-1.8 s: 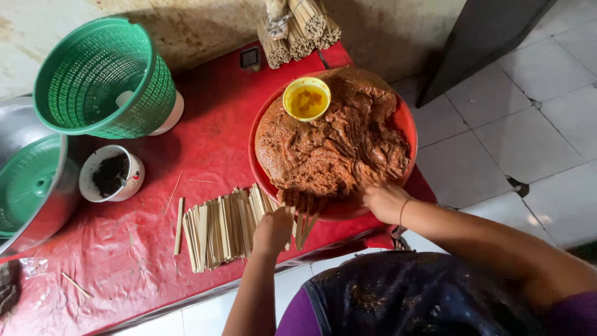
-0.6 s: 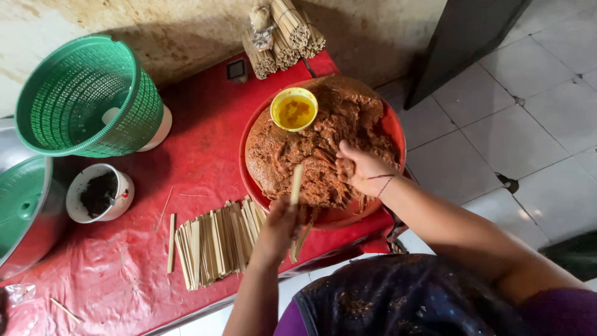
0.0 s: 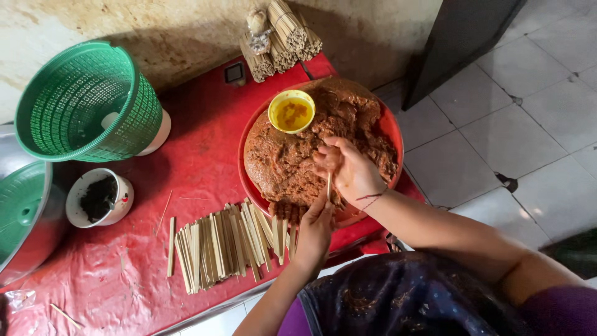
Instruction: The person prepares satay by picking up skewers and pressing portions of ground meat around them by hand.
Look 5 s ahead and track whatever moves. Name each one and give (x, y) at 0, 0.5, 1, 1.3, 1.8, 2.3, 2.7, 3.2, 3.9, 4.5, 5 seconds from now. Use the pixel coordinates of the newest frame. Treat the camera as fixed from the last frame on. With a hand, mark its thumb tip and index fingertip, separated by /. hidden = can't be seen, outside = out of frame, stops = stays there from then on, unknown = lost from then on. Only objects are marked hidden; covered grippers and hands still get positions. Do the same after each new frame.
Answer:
bunch of raw satay skewers: (285, 227) (285, 227) (285, 227) (285, 227) (285, 227) (281, 217) (284, 219) (278, 228) (360, 216) outside outside
flat bamboo skewer: (329, 189) (323, 185) (329, 183) (274, 181) (263, 220) hidden hidden hidden hidden hidden hidden
portion of ground meat: (330, 161) (322, 160) (332, 159) (275, 160) (265, 202) hidden hidden hidden hidden hidden hidden
left hand: (329, 208)/(331, 193) (329, 210)/(320, 190) (331, 212)/(326, 188) (281, 217)/(277, 188) (267, 242)/(259, 226) (295, 237)/(294, 241) (300, 237)/(293, 241) (289, 251)/(282, 248) (354, 242)/(353, 232) (547, 276)/(542, 255) outside
right hand: (339, 147)/(326, 145) (320, 167)/(324, 167) (347, 145)/(313, 164) (316, 114)/(304, 119) (298, 133)/(302, 133) (329, 196)/(333, 162) (340, 188)/(339, 178) (338, 194)/(335, 183) (383, 175)/(363, 178) outside outside

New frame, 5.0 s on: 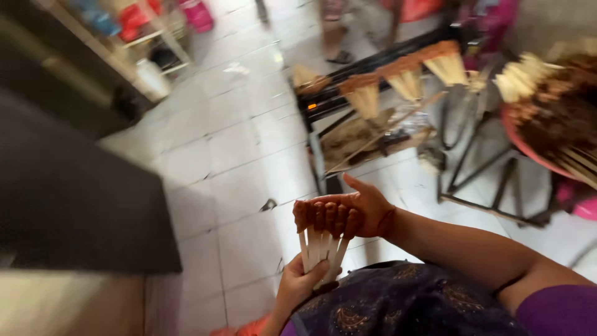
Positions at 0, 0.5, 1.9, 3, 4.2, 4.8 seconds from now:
bunch of raw satay skewers: (325, 235) (351, 170) (319, 120) stops
bunch of partly grilled satay skewers: (362, 94) (362, 94) (362, 94) (343, 73) (343, 68) (339, 44)
left hand: (327, 268)/(326, 259) (338, 189)/(345, 184) (356, 138)/(359, 143) (326, 73)/(340, 59) (323, 62)/(346, 62) (316, 91)/(312, 74)
right hand: (345, 182)/(308, 210) (391, 124)/(351, 141) (465, 29)/(441, 47) (482, 31)/(464, 41) (475, 42)/(462, 47) (432, 39)/(432, 41)

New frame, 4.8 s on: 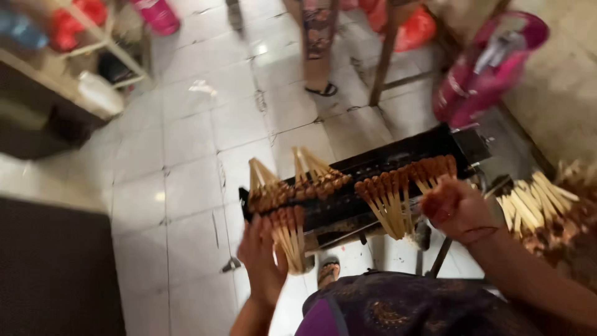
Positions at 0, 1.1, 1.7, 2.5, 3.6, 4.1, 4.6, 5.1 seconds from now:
left hand: (278, 246)/(275, 224) outside outside outside outside outside outside outside
right hand: (445, 187)/(446, 199) outside outside outside outside unknown

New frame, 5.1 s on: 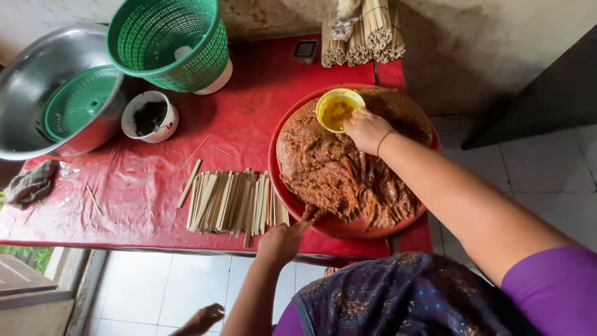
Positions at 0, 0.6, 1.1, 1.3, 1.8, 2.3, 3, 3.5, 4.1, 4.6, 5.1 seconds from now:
flat bamboo skewer: hidden hidden (250, 207) (245, 211) (249, 190) (356, 183) (417, 183) (408, 180) (354, 179) (292, 218) (288, 224)
portion of ground meat: hidden hidden (399, 179) (399, 183) (412, 170) (407, 163) (417, 159) (406, 152) (361, 158) (302, 208) (303, 208)
left hand: (299, 239)/(301, 232) (268, 224)/(267, 228) (261, 237)/(261, 237) (257, 239)/(253, 233) (263, 207)/(269, 206) (351, 209)/(364, 211) (409, 215)/(408, 190) (400, 216)/(395, 190) (347, 213)/(353, 190) (292, 231)/(296, 217) (401, 229)/(375, 220)
right hand: (340, 136)/(338, 122) (390, 207)/(397, 203) (394, 180)/(397, 185) (389, 197)/(395, 192) (411, 160)/(407, 175) (412, 145)/(411, 158) (447, 153)/(433, 146) (432, 171)/(424, 160) (406, 133)/(374, 148) (348, 140)/(349, 144) (366, 179)/(369, 187)

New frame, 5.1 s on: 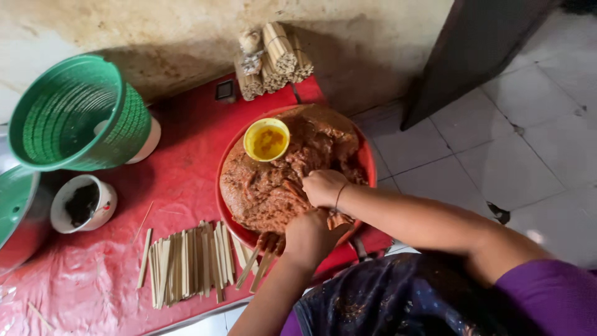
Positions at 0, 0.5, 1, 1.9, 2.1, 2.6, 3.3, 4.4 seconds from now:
flat bamboo skewer: hidden hidden hidden hidden hidden hidden (218, 238) (301, 205)
portion of ground meat: hidden hidden hidden (335, 190) (349, 167) (362, 179) (361, 185) (311, 179)
left hand: (348, 231)/(325, 230) (396, 223)/(393, 237) (217, 257)/(216, 261) (233, 260)/(227, 265) (236, 259)/(228, 262) (162, 253)/(169, 260) (228, 257)/(227, 259) (308, 217)/(313, 206)
right hand: (305, 194)/(312, 201) (331, 198)/(333, 199) (344, 201)/(346, 187) (332, 196)/(334, 198) (342, 158)/(347, 167) (357, 171)/(361, 171) (361, 160)/(358, 180) (317, 165)/(305, 162)

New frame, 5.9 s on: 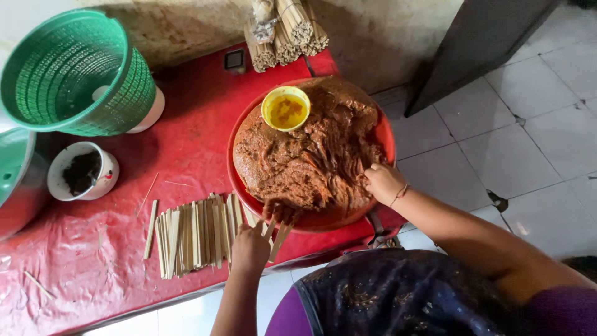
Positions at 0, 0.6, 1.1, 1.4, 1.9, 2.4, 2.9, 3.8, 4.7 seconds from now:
flat bamboo skewer: hidden hidden (215, 212) (239, 183) (326, 180) (329, 173) (335, 169) (258, 223) (256, 236)
flat bamboo skewer: hidden hidden hidden hidden (231, 220) (231, 220) (231, 220) (231, 220) (212, 186)
portion of ground meat: hidden (378, 155) (376, 159) (350, 155) (327, 153) (327, 148) (340, 147) (262, 205) (263, 208)
left hand: (258, 241)/(263, 226) (242, 233)/(235, 233) (225, 228)/(219, 235) (244, 207)/(254, 209) (322, 199)/(332, 199) (328, 199)/(318, 176) (328, 202)/(327, 178) (259, 229)/(258, 228) (223, 208)/(222, 206)
right hand: (365, 194)/(370, 187) (384, 140)/(376, 151) (367, 142)/(373, 153) (347, 157)/(344, 150) (330, 142)/(318, 147) (321, 153)/(320, 142) (361, 132)/(324, 148) (359, 201)/(357, 180) (365, 147)/(375, 160)

